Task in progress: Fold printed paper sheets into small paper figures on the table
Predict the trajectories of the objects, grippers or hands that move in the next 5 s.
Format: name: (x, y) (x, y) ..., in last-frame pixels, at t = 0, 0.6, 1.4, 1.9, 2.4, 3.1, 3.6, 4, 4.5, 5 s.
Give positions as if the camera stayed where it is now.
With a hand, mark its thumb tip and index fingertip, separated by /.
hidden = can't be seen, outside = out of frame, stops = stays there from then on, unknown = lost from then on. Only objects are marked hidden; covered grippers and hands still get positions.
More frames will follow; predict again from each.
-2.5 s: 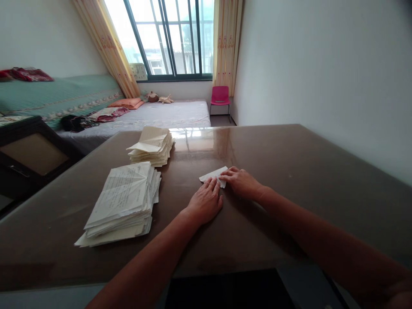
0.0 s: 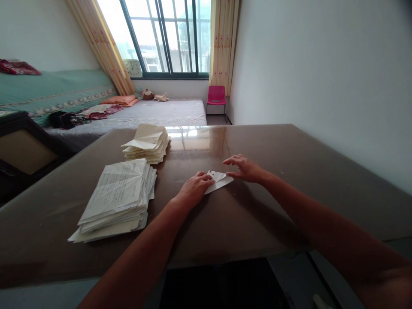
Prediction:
left hand: (211, 186)/(217, 184) (211, 192)/(214, 190) (205, 195)/(211, 188) (204, 196)/(209, 190) (209, 194)/(210, 191) (203, 194)/(209, 188) (207, 186)/(207, 190) (210, 185)/(207, 190) (210, 185)/(208, 186) (210, 187)/(210, 187)
right hand: (227, 175)/(224, 167) (228, 185)/(219, 184) (230, 184)/(222, 182) (230, 185)/(224, 182) (239, 193)/(224, 198) (223, 183)/(223, 185) (222, 186)/(221, 184) (220, 181)/(221, 183) (219, 184)/(220, 172) (225, 180)/(221, 181)

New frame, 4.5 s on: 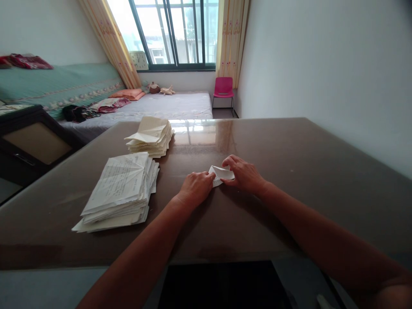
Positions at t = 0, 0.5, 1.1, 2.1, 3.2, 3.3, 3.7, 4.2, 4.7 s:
left hand: (213, 181)/(210, 182) (212, 183)/(212, 183) (208, 179)/(208, 181) (215, 183)/(224, 173) (207, 187)/(210, 185) (206, 186)/(211, 182) (213, 182)/(212, 182) (219, 180)/(225, 178) (215, 181)/(224, 176)
right hand: (222, 180)/(223, 168) (229, 176)/(224, 177) (227, 171)/(227, 173) (225, 171)/(229, 170) (234, 182)/(228, 174) (234, 181)/(228, 175) (233, 182)/(228, 175) (237, 183)/(230, 173) (234, 174)/(231, 176)

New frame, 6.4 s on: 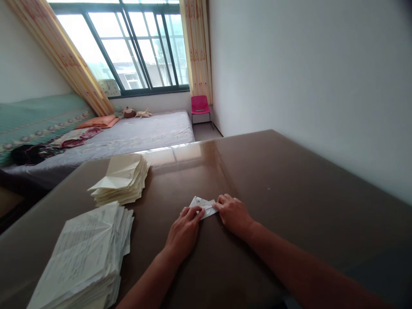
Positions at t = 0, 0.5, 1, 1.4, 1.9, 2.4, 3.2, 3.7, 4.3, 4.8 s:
small folded white printed paper: (204, 207) (205, 209) (205, 207) (206, 210) (206, 209) (204, 214) (201, 227) (208, 207) (209, 214) (207, 215)
left hand: (197, 221)/(208, 211) (200, 222)/(207, 213) (201, 220)/(206, 215) (199, 211)/(207, 198) (199, 210)/(204, 200) (201, 209)/(203, 197) (205, 206)/(206, 207) (208, 228)/(208, 220) (206, 227)/(207, 223) (193, 213)/(194, 214)
right hand: (219, 210)/(213, 209) (216, 205)/(215, 205) (211, 206)/(215, 203) (211, 207)/(213, 206) (211, 204)/(212, 206) (206, 207)/(209, 207) (207, 207)/(209, 208) (217, 203)/(221, 200) (201, 208)/(199, 207) (201, 208)/(200, 206)

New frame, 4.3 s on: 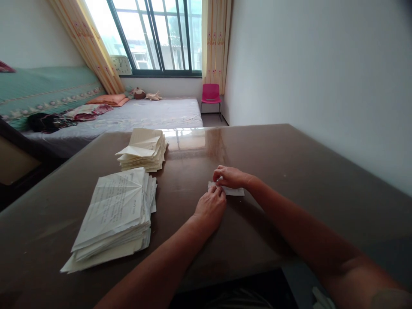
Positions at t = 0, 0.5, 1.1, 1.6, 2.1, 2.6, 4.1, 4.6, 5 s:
small folded white printed paper: (227, 189) (225, 190) (225, 190) (224, 184) (223, 180) (225, 181) (219, 180) stops
left hand: (224, 198)/(225, 196) (213, 185)/(212, 187) (212, 186)/(210, 188) (210, 185)/(209, 188) (202, 168)/(201, 168) (221, 196)/(224, 186) (211, 189)/(206, 183) (207, 186)/(209, 188) (207, 181)/(205, 185)
right hand: (219, 183)/(216, 182) (219, 182)/(218, 182) (216, 184)/(212, 184) (220, 174)/(215, 172) (224, 172)/(221, 172) (236, 182)/(230, 182) (237, 186)/(233, 182) (234, 182)/(234, 185) (233, 179)/(234, 183)

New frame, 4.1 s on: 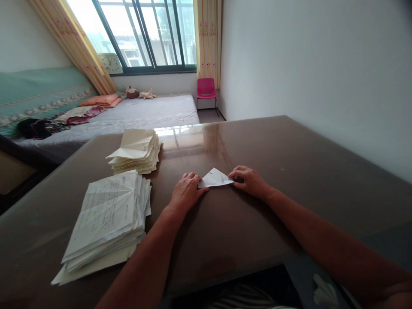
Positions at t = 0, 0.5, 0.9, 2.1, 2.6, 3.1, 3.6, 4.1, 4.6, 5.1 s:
left hand: (207, 188)/(202, 182) (203, 186)/(206, 187) (203, 180)/(202, 184) (211, 187)/(218, 179) (212, 189)/(221, 180) (213, 190)/(218, 180) (204, 187)/(206, 182) (203, 184)/(204, 186) (208, 178)/(208, 177) (203, 182)/(205, 175)
right hand: (234, 183)/(230, 179) (231, 180)/(231, 182) (230, 177)/(231, 180) (229, 178)/(233, 180) (233, 175)/(227, 172) (238, 185)/(230, 177) (232, 183)/(225, 176) (232, 182)/(234, 184) (233, 175)/(232, 175) (224, 179)/(225, 180)

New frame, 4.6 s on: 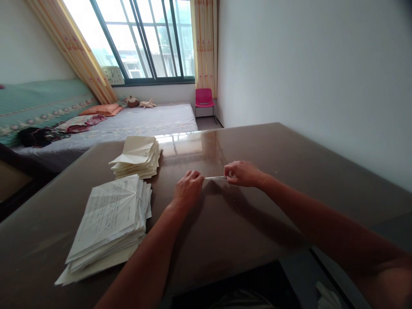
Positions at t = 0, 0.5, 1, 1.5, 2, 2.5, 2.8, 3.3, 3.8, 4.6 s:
small folded white printed paper: (214, 179) (211, 188) (216, 188) (217, 188) (218, 186) (219, 185) (221, 181) stops
left hand: (205, 181)/(206, 180) (201, 186)/(203, 179) (215, 191)/(225, 184) (217, 191)/(224, 185) (218, 190)/(222, 184) (219, 188)/(219, 185) (221, 187)/(223, 185) stops
right hand: (229, 178)/(228, 178) (221, 182)/(222, 183) (229, 183)/(223, 182) (227, 184)/(230, 185) (228, 176)/(226, 176) (223, 183)/(223, 181) (226, 180)/(221, 180) (224, 182)/(221, 181) (224, 182)/(220, 176) (225, 175)/(221, 175)

